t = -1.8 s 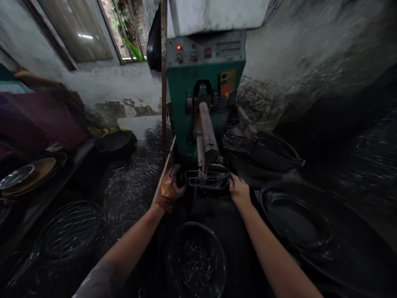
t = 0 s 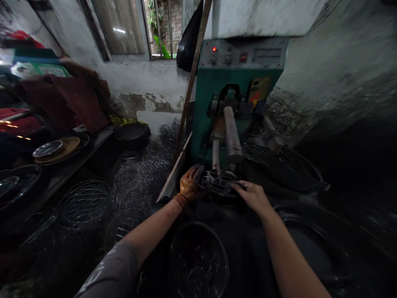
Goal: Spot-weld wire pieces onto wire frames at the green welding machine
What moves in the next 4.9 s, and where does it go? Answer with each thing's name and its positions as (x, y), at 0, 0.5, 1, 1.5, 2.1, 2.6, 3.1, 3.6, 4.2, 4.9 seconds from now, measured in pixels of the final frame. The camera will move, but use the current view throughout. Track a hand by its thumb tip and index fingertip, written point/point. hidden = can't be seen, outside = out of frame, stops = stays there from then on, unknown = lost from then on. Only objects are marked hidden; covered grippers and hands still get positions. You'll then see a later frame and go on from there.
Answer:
left hand: (208, 188)/(203, 167) (209, 183)/(206, 167) (207, 182)/(206, 170) (207, 179)/(206, 167) (206, 180)/(206, 168) (205, 181)/(205, 168) (206, 180)/(206, 167) (207, 181)/(206, 167) (206, 183)/(206, 169) (203, 185)/(202, 171)
right hand: (234, 185)/(232, 187) (235, 183)/(234, 185) (235, 184)/(234, 188) (234, 181)/(233, 184) (232, 181)/(230, 182) (231, 180)/(230, 183) (231, 180)/(231, 182) (231, 179)/(231, 182) (233, 181)/(232, 182) (242, 188)/(244, 187)

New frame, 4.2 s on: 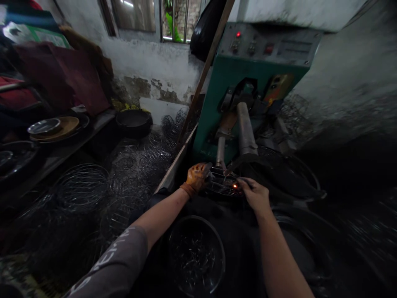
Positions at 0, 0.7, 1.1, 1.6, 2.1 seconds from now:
oval wire frame basket: (222, 181) (223, 182) (215, 180) (214, 178) (225, 182)
left hand: (209, 178)/(210, 165) (206, 180)/(206, 167) (198, 178)/(197, 163) (200, 179)/(195, 165) (210, 184)/(209, 161)
right hand: (239, 180)/(236, 181) (247, 187)/(248, 187) (237, 183)/(233, 181) (236, 181)/(232, 180) (243, 190)/(241, 183)

